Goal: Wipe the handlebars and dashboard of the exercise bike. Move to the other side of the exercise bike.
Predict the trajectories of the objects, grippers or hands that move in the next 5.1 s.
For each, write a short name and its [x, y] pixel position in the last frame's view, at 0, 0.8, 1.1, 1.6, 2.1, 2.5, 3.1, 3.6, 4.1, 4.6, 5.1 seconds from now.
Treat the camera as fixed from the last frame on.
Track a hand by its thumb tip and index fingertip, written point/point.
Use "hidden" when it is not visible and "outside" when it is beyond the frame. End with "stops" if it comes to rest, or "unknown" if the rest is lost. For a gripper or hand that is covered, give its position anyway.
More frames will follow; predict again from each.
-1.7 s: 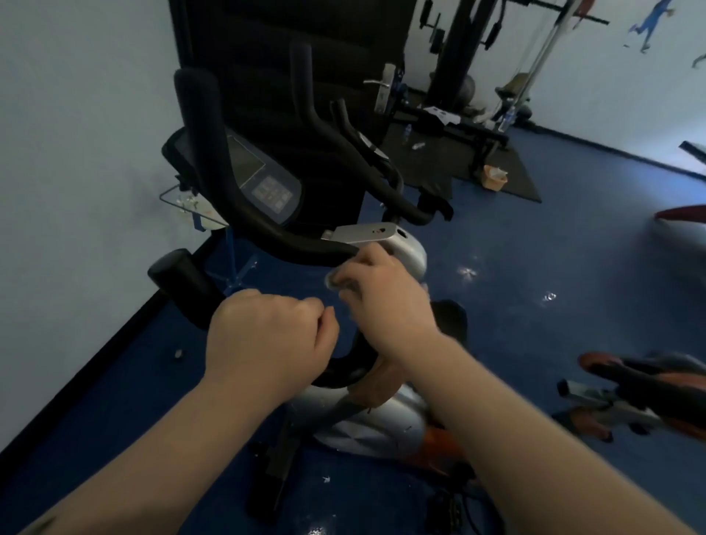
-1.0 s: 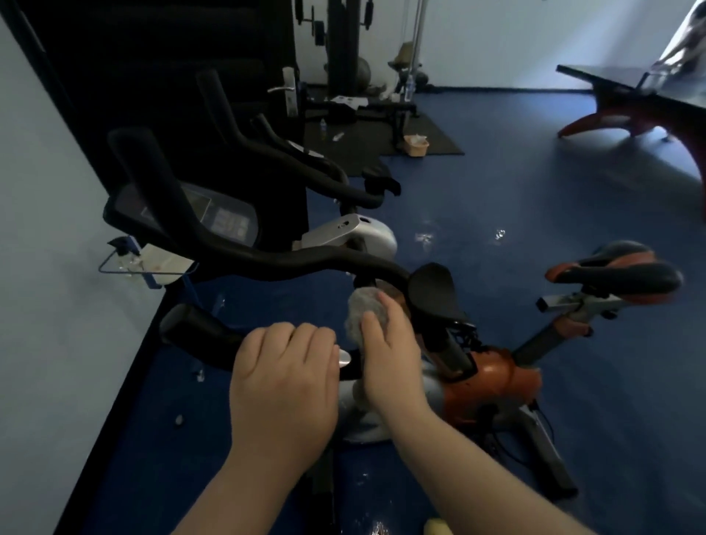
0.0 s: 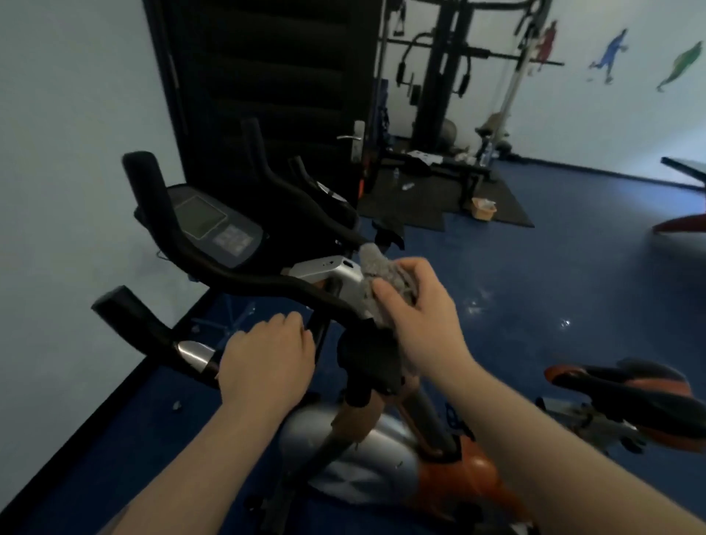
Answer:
gray cleaning cloth: [386, 281] [344, 287] [326, 266] [242, 282] [299, 286] [354, 303] [407, 369] [446, 446] outside outside outside
left hand: [305, 324]/[298, 338] [289, 351]/[286, 363] [299, 354]/[296, 360] [235, 310]/[231, 332] [290, 332]/[285, 357] [297, 355]/[296, 362] [352, 348]/[357, 333] [410, 416]/[409, 382] outside outside outside
right hand: [375, 278]/[384, 272] [326, 286]/[320, 280] [315, 253]/[311, 244] [260, 292]/[240, 282] [307, 296]/[295, 282] [360, 314]/[347, 305] [413, 366]/[401, 352] [448, 457]/[443, 443] outside outside outside

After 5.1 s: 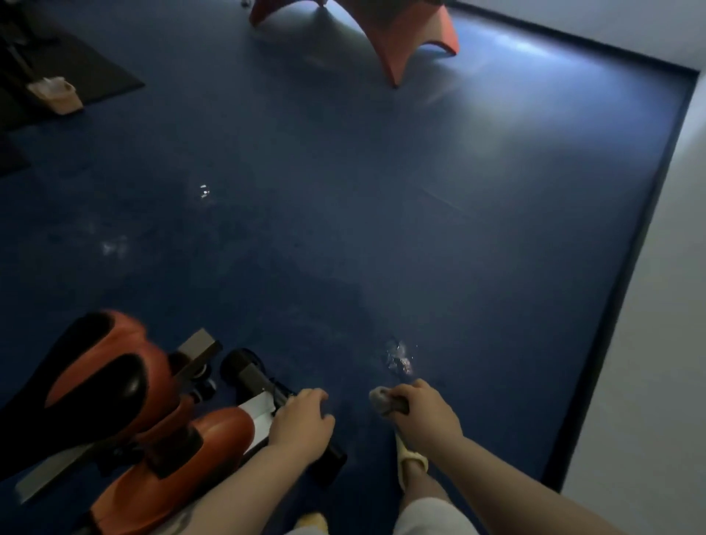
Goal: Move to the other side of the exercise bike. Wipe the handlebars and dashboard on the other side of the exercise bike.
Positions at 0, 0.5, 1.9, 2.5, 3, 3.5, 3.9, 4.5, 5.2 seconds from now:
gray cleaning cloth: [385, 402] [383, 259] [75, 204] outside outside hidden outside hidden hidden
left hand: [327, 409]/[327, 391] [339, 282]/[331, 277] [96, 232]/[95, 242] outside outside unknown
right hand: [388, 405]/[386, 394] [391, 255]/[383, 256] [72, 197]/[70, 206] outside outside unknown

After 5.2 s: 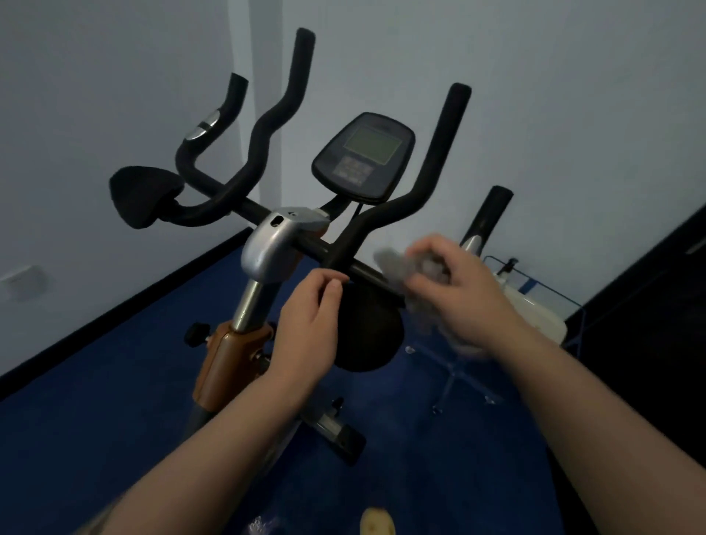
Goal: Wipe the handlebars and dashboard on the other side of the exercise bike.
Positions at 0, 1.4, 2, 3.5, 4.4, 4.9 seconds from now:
gray cleaning cloth: [414, 276] [362, 281] [386, 292] [443, 270] [476, 211] [478, 205]
left hand: [336, 279]/[352, 280] [337, 285]/[346, 280] [371, 262]/[374, 267] [395, 255]/[403, 269] [393, 257]/[400, 272] [397, 250]/[395, 271]
right hand: [397, 275]/[397, 267] [356, 271]/[359, 270] [385, 282]/[386, 279] [442, 261]/[439, 263] [509, 157]/[493, 165] [472, 237]/[457, 222]

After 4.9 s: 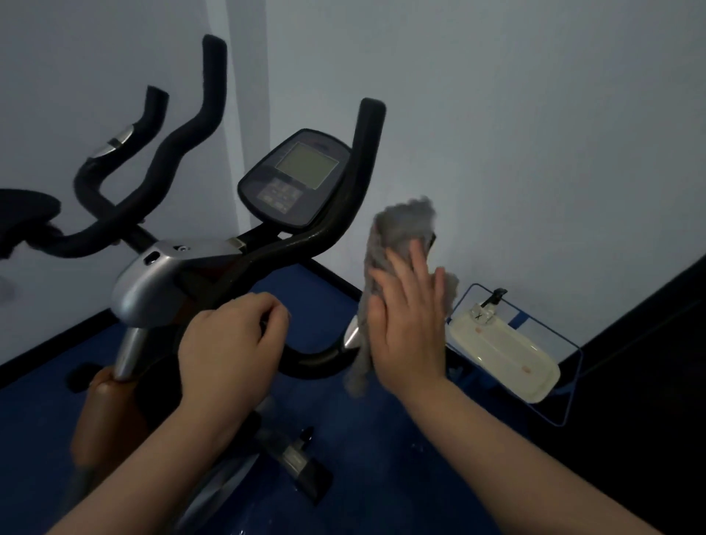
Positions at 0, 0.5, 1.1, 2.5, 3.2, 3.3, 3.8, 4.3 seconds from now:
gray cleaning cloth: [395, 248] [378, 303] [246, 320] [219, 276] [196, 299] [168, 338] [275, 255] [328, 205]
left hand: [277, 303]/[279, 327] [208, 334]/[222, 326] [198, 336]/[212, 333] [186, 338]/[185, 332] [166, 341]/[169, 352] [158, 343]/[168, 357] [185, 289]/[193, 284] [241, 254]/[249, 249]
right hand: [381, 290]/[374, 267] [301, 357]/[318, 338] [223, 317]/[240, 314] [205, 285]/[219, 271] [198, 305]/[198, 305] [188, 337]/[183, 342] [281, 263]/[275, 260] [314, 202]/[318, 200]

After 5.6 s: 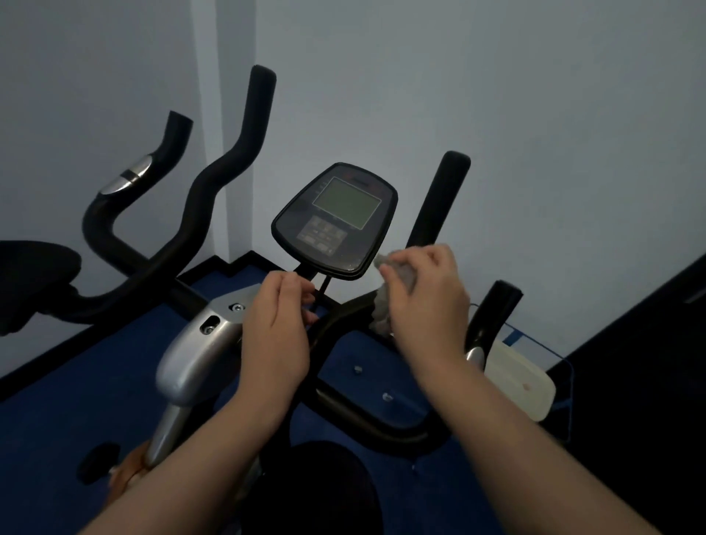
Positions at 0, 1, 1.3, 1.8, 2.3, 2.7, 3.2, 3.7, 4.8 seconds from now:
gray cleaning cloth: [392, 287] [481, 171] [471, 157] [422, 231] [416, 252] [374, 299] [360, 314] [308, 391] [163, 376]
left hand: [291, 278]/[316, 294] [392, 251]/[391, 284] [394, 251]/[393, 284] [385, 266]/[384, 288] [337, 335]/[336, 292] [298, 370]/[309, 340] [244, 383]/[264, 364] [257, 402]/[269, 395] [116, 391]/[131, 373]
right hand: [384, 263]/[386, 262] [471, 159]/[467, 155] [465, 153]/[465, 153] [418, 235]/[416, 232] [396, 238]/[396, 244] [355, 281]/[350, 282] [359, 273]/[353, 273] [287, 406]/[269, 397] [165, 388]/[142, 394]

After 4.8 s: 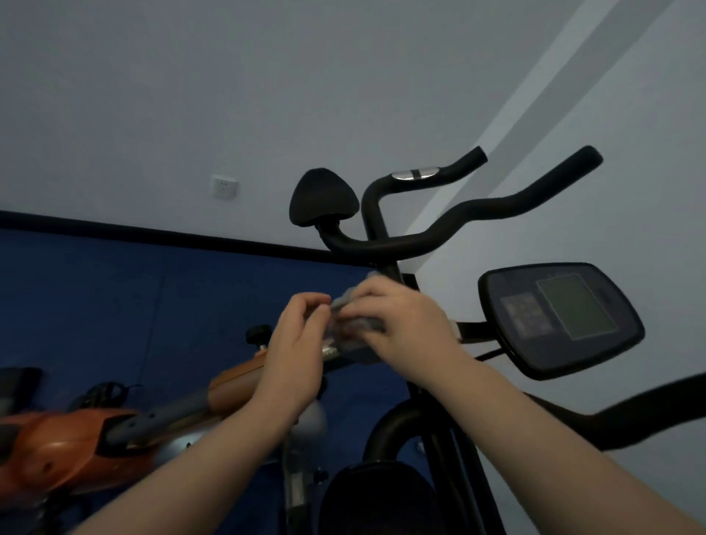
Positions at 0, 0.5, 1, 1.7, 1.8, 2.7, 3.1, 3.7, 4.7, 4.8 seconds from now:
gray cleaning cloth: [353, 318] [374, 306] [430, 305] [540, 271] [514, 275] [595, 289] [561, 343] [530, 326] [538, 331] [530, 322]
left hand: [323, 303]/[336, 299] [341, 278]/[358, 282] [417, 284]/[427, 288] [467, 302]/[455, 303] [465, 302]/[450, 307] [466, 304]/[454, 306] [468, 303]/[458, 304] [469, 303]/[456, 303] [464, 297]/[446, 302] [463, 295]/[447, 303]
right hand: [348, 327]/[334, 318] [359, 337]/[340, 317] [429, 315]/[419, 304] [520, 272]/[540, 248] [488, 284]/[505, 253] [549, 283]/[597, 269] [516, 350]/[566, 317] [488, 347]/[535, 301] [512, 354]/[542, 300] [533, 357]/[547, 304]

